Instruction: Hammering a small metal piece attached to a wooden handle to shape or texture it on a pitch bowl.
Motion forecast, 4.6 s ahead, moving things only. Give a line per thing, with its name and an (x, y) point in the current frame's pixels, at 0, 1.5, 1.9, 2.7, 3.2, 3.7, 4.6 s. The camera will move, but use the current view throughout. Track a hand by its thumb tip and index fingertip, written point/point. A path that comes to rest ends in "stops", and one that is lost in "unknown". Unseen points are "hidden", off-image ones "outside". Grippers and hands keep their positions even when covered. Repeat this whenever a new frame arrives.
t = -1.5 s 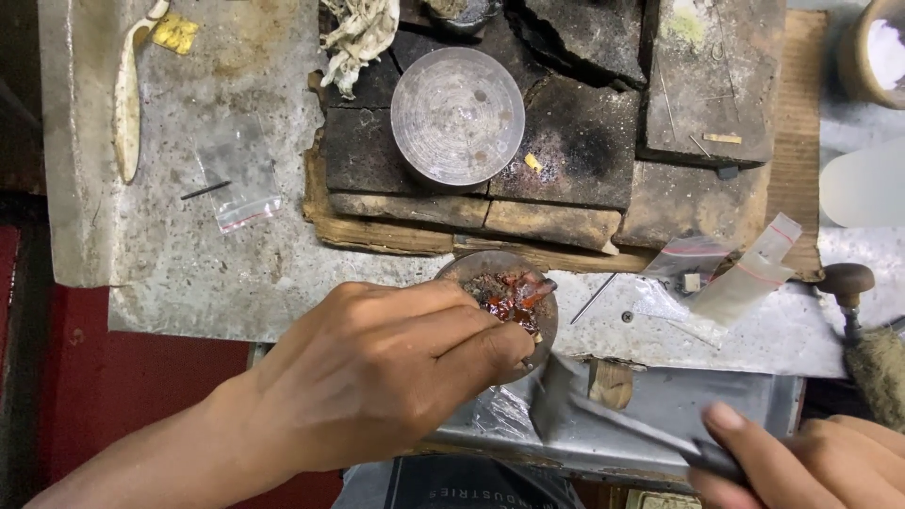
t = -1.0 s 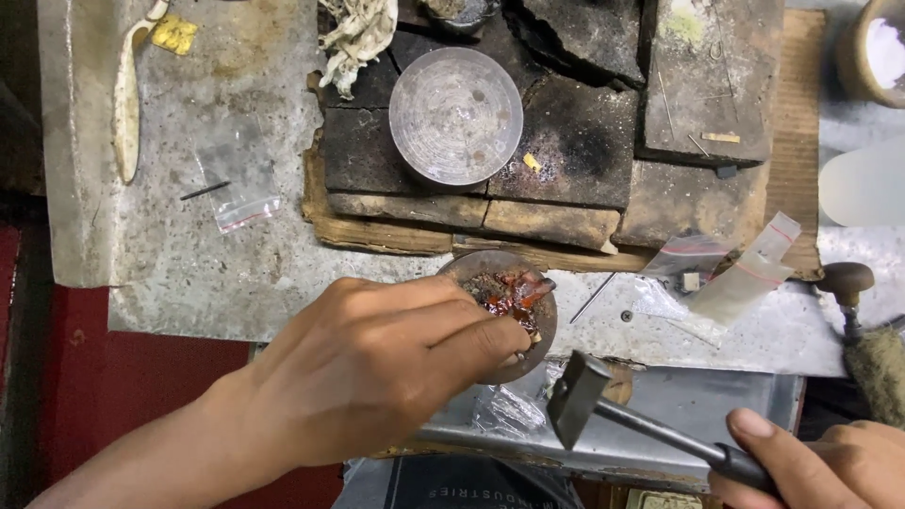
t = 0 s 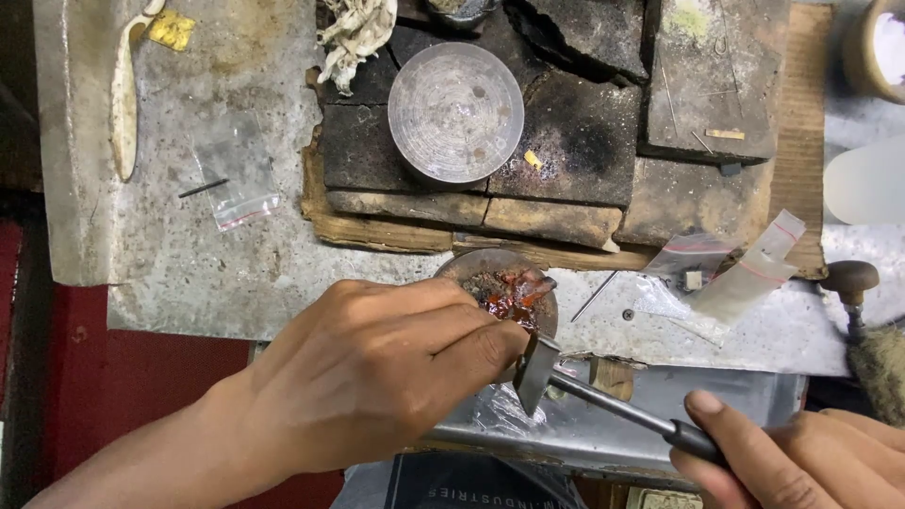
small steel hammer with black grip: (617, 406) (659, 411) (650, 417) (616, 412) (636, 412) (631, 410) (615, 404)
right hand: (691, 457)/(700, 381) (747, 468)/(756, 378) (730, 421)/outside (689, 462)/(704, 395) (713, 466)/(724, 381) (704, 467)/(720, 384) (688, 461)/(701, 385)

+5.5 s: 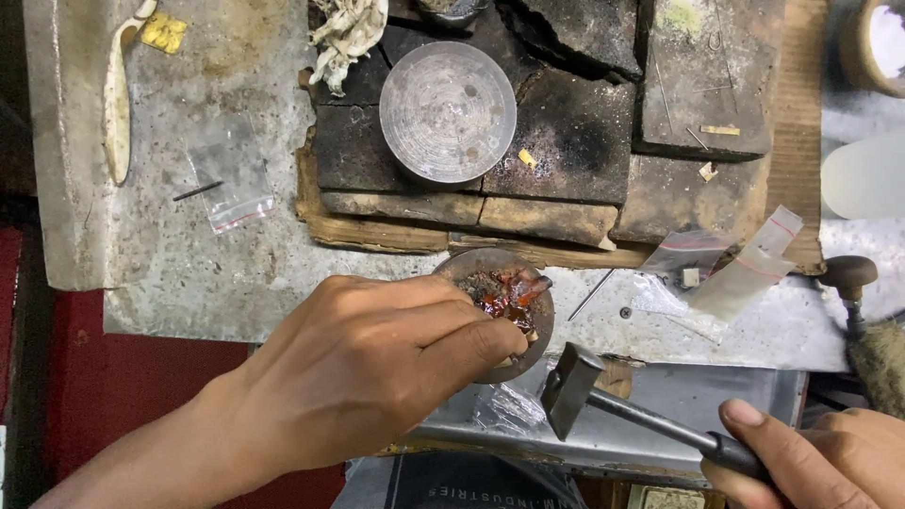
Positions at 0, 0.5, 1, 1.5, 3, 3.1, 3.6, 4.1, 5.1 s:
small steel hammer with black grip: (652, 421) (644, 423) (623, 421) (643, 456) (647, 430) (647, 430) (642, 423) (638, 438) (639, 413)
left hand: (480, 322)/(498, 345) (481, 326)/(497, 346) (502, 336)/(494, 352) (473, 320)/(498, 349) (482, 322)/(505, 336) stops
right hand: (740, 470)/(745, 387) (718, 464)/(740, 388) (689, 461)/(706, 404) (701, 488)/(730, 412) (722, 467)/(742, 388) (728, 464)/(747, 384) (718, 457)/(740, 388) (703, 466)/(724, 403) (717, 476)/(728, 381)

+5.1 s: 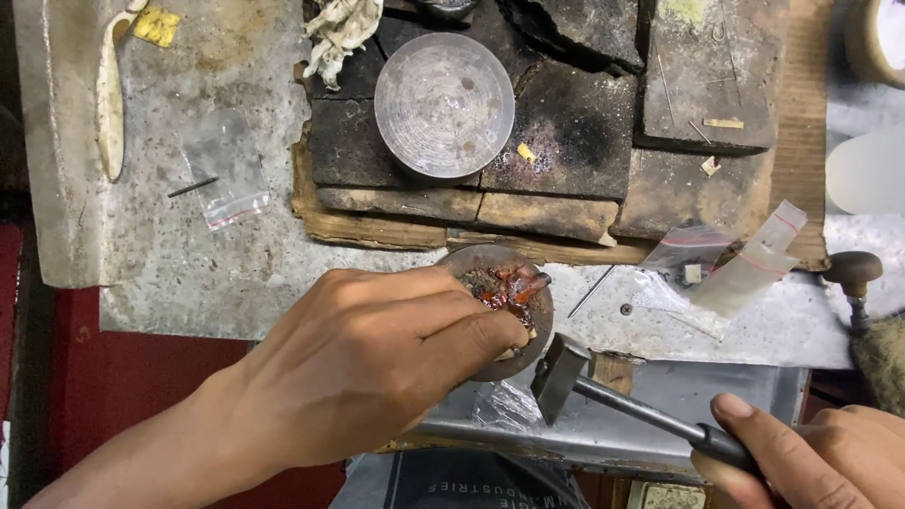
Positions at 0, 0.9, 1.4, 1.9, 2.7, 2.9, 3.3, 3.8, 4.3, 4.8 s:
small steel hammer with black grip: (641, 410) (656, 460) (617, 411) (633, 414) (631, 416) (634, 436) (647, 458) (611, 420) (651, 434) (644, 426)
left hand: (481, 318)/(506, 334) (472, 320)/(495, 341) (498, 334)/(502, 342) (479, 325)/(501, 337) (487, 325)/(494, 345) (487, 333)/(491, 352) (480, 326)/(498, 350) (509, 342)/(491, 356) (484, 320)/(510, 332) (481, 321)/(509, 337)
right hand: (719, 474)/(731, 378) (710, 469)/(746, 409) (692, 463)/(708, 394) (716, 472)/(726, 381) (709, 469)/(727, 386) (711, 466)/(736, 399) (712, 499)/(737, 415) (694, 476)/(704, 393) (734, 466)/(754, 385) (749, 432)/outside

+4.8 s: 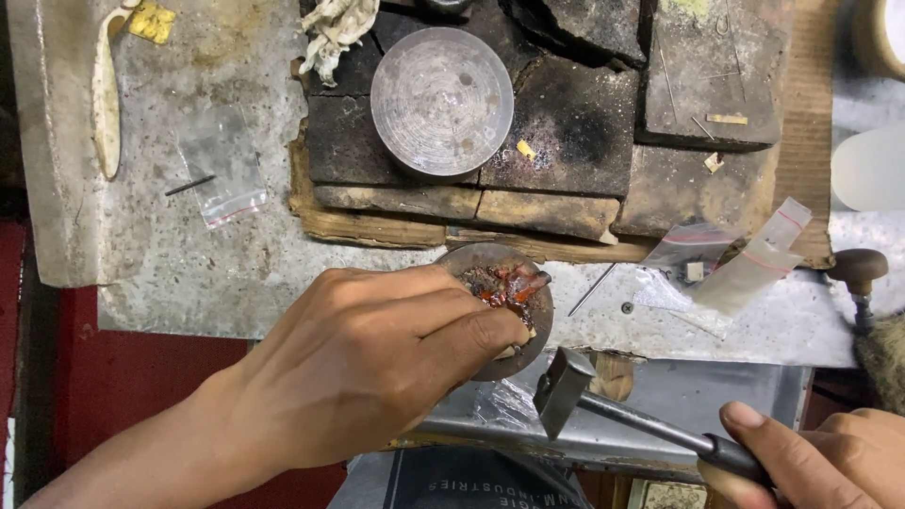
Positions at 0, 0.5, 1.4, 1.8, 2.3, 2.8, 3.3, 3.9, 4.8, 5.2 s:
small steel hammer with black grip: (645, 423) (643, 424) (632, 430) (623, 417) (614, 407) (639, 406) (630, 401) (617, 406) (639, 409) (630, 405)
left hand: (479, 318)/(507, 334) (475, 315)/(507, 334) (506, 331)/(487, 344) (501, 329)/(490, 345) (496, 328)/(493, 341) (484, 316)/(502, 336) (488, 319)/(502, 333) (496, 325)/(492, 342) (493, 329)/(498, 338) (488, 325)/(500, 336)
right hand: (750, 429)/outside (732, 455)/(751, 385) (703, 464)/(726, 400) (692, 457)/(713, 396) (698, 468)/(704, 386) (719, 475)/(731, 378) (710, 461)/(722, 380) (694, 462)/(711, 384) (717, 468)/(733, 378) (708, 457)/(717, 385)

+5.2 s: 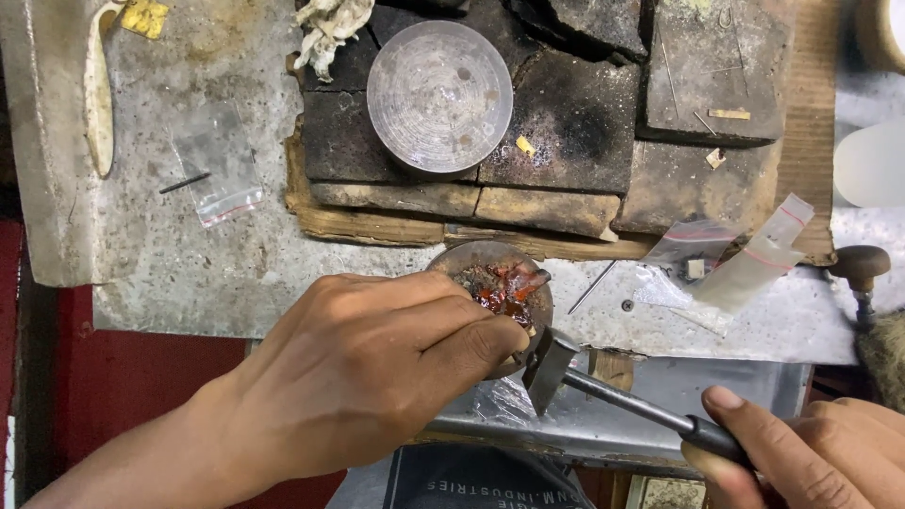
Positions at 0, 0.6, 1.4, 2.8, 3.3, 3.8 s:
small steel hammer with black grip: (631, 403) (631, 428) (646, 457) hidden hidden (718, 427)
thin steel punch: hidden (525, 371) (524, 369) (501, 347) (505, 360) hidden
left hand: (488, 324)/(500, 335) (508, 336)/(490, 358) (490, 321)/(490, 353) (486, 340)/(509, 334) (497, 343)/(508, 342) (493, 336)/(509, 344)
right hand: (709, 455)/(719, 382) (718, 475)/(734, 387) outside/(729, 404) unknown

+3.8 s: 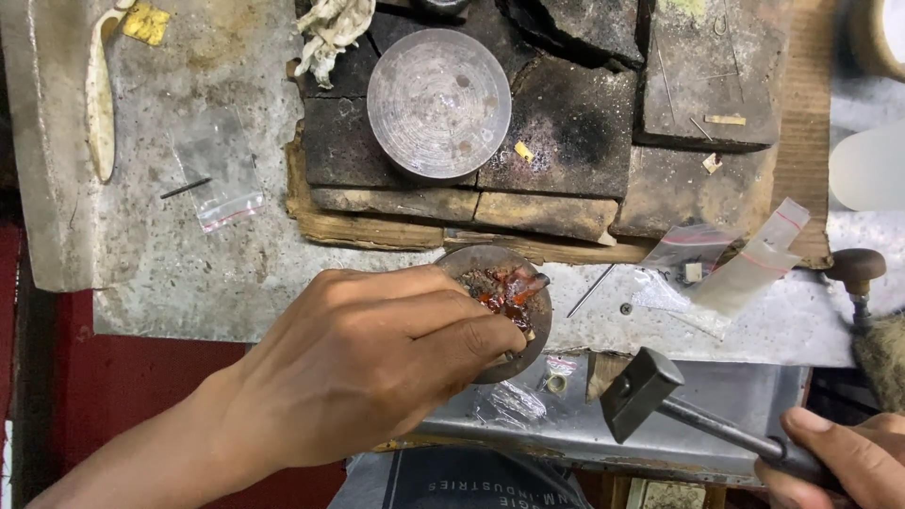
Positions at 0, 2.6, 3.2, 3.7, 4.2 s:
small steel hammer with black grip: (714, 426) (777, 363) (781, 333) (777, 323) (760, 318)
thin steel punch: hidden (451, 319) (449, 316) (375, 444) hidden
left hand: (489, 333)/(505, 340) (460, 331)/(474, 319) (459, 324)/(473, 310) (434, 456)/(445, 458) (498, 464)/(502, 440)
right hand: (778, 404)/(836, 498) (803, 395)/(792, 367) (780, 348)/(784, 330) (785, 340)/(784, 324) (763, 341)/(774, 321)

